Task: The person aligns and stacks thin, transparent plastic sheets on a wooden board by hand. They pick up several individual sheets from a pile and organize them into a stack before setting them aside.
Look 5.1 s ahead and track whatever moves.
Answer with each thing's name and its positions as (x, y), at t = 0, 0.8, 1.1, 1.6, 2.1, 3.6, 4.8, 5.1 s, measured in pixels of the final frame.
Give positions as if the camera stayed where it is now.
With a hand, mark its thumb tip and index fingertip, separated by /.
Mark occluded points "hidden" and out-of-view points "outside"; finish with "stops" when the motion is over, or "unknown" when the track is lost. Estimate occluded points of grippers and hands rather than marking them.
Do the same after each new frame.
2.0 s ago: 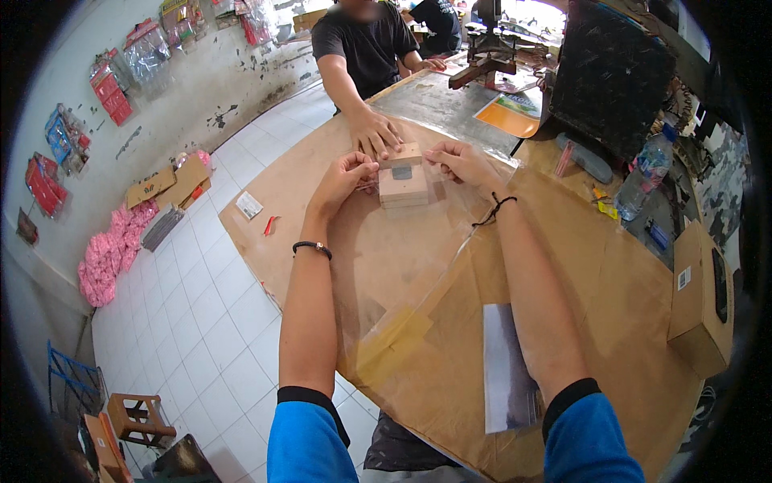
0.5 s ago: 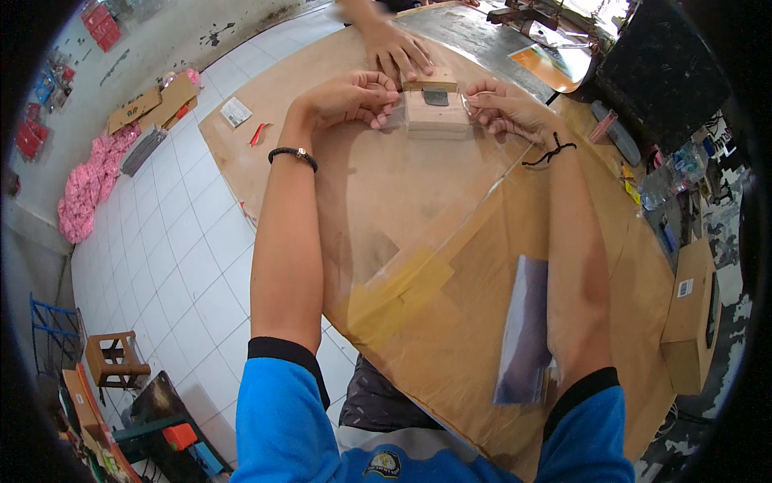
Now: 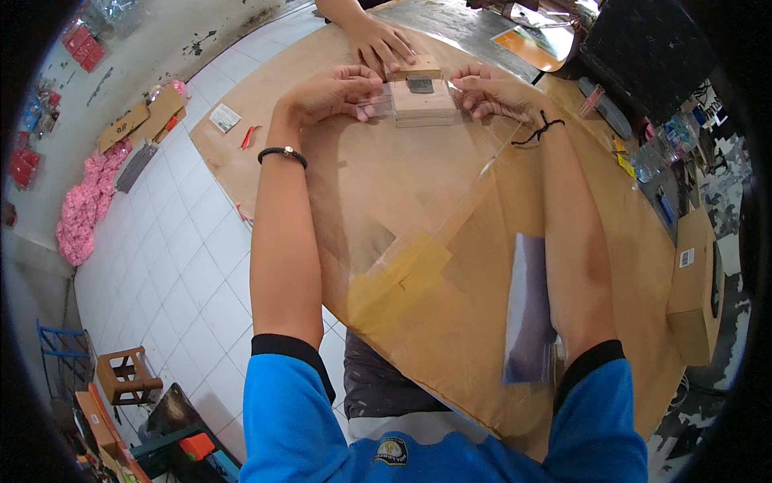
stack of translucent plastic sheets: (528, 309) (528, 309) (531, 332) (525, 307) (528, 287) (521, 302) (531, 297) (528, 300)
clear plastic sheet: (420, 98) (453, 99) (453, 99) hidden hidden hidden hidden hidden
left hand: (380, 82)/(380, 87) (572, 263)/(597, 218) (499, 341)/(576, 304) (503, 280)/(547, 249) (524, 245)/(544, 201) (541, 258)/(550, 227) (535, 261)/(556, 212) (537, 261)/(559, 214)

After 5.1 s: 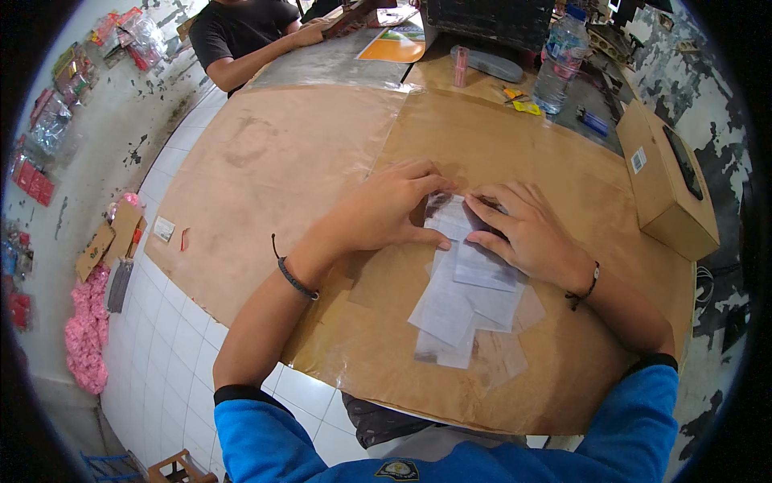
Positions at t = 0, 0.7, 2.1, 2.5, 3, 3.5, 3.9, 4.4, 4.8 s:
clear plastic sheet: hidden (542, 170) (497, 169) stops
left hand: (446, 246)/(453, 191) (436, 242)/(437, 197) (319, 160)/(314, 143) (299, 154)/(275, 140) (294, 155)/(268, 141) (297, 152)/(248, 139) (304, 152)/(253, 138) (309, 153)/(263, 133) (313, 168)/(269, 130)
right hand: (475, 242)/(472, 203) (555, 140)/(546, 152) (512, 165)/(512, 171) stops

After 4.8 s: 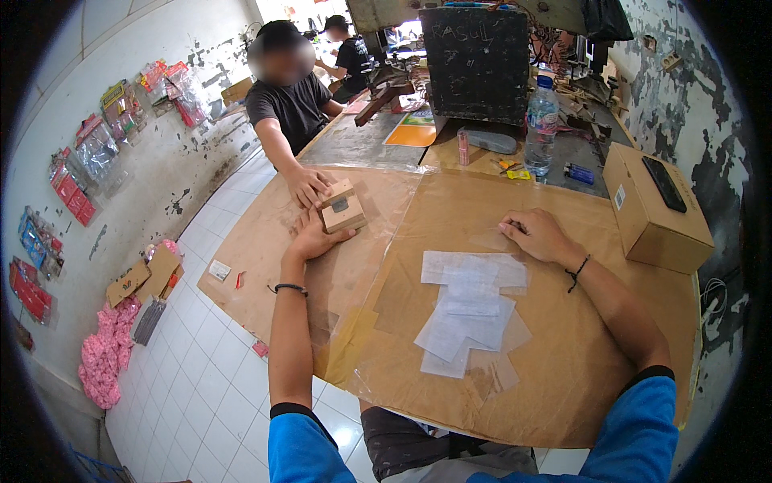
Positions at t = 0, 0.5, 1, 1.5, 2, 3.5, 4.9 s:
clear plastic sheet: (493, 231) (493, 231) (402, 192) (337, 212) (345, 215) stops
left hand: (352, 234)/(316, 201) (347, 227)/(319, 204) (356, 219)/(325, 203) (319, 201)/(325, 217) (329, 223)/(325, 239) (321, 212)/(322, 228) (311, 204)/(315, 218)
right hand: (505, 227)/(507, 227) (506, 228)/(507, 228) (409, 186)/(415, 191) (345, 222)/(365, 216) (360, 218)/(373, 207) (374, 197)/(375, 197) (377, 184)/(381, 189)

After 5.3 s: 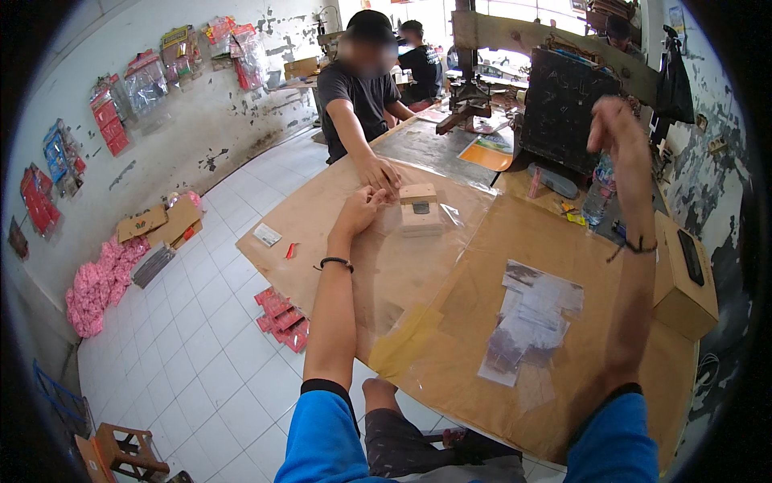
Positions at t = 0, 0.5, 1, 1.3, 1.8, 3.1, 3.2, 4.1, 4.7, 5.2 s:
stack of translucent plastic sheets: (532, 319) (528, 325) (528, 339) (520, 342) (524, 330) (550, 277) (550, 276) (537, 265) (535, 291) (535, 295)
left hand: (383, 190)/(380, 198) (449, 209)/(440, 200) (504, 353)/(533, 287) (490, 357)/(532, 287) (498, 351)/(535, 278) (509, 309)/(523, 253) (509, 308)/(523, 253) (499, 293)/(495, 257) (494, 300)/(507, 254) (490, 319)/(510, 264)
right hand: (596, 119)/(582, 122) (540, 314)/(547, 279) (542, 336)/(542, 303) (528, 382)/(526, 314) (530, 364)/(530, 305) (577, 266)/(581, 253) (572, 272)/(578, 255) (560, 287)/(567, 262) (555, 314)/(557, 296) (557, 321)/(561, 302)

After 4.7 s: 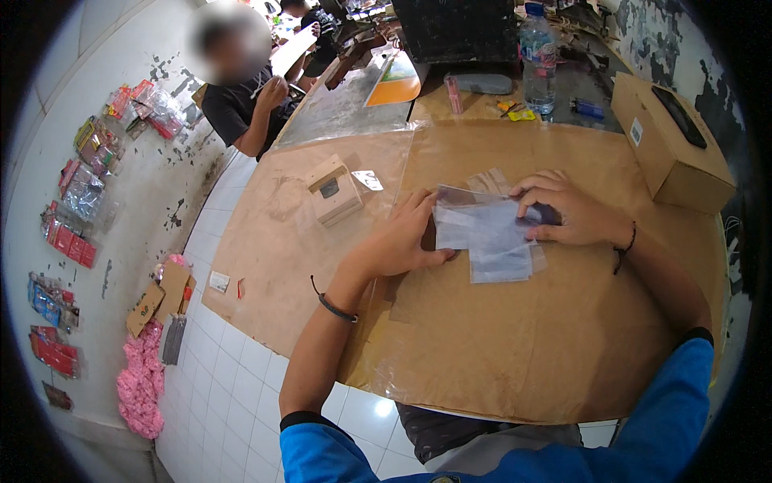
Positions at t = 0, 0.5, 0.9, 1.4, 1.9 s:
stack of translucent plastic sheets: (490, 233) (493, 238) (493, 232) (474, 226) (479, 214)
left hand: (451, 255)/(446, 195) (452, 279)/(454, 205) (450, 260)/(450, 207) (425, 257)/(403, 227) (436, 247)/(425, 200)
right hand: (531, 244)/(528, 220) (538, 250)/(535, 226) (536, 218)/(530, 200) (546, 219)/(532, 193) (536, 219)/(525, 181)

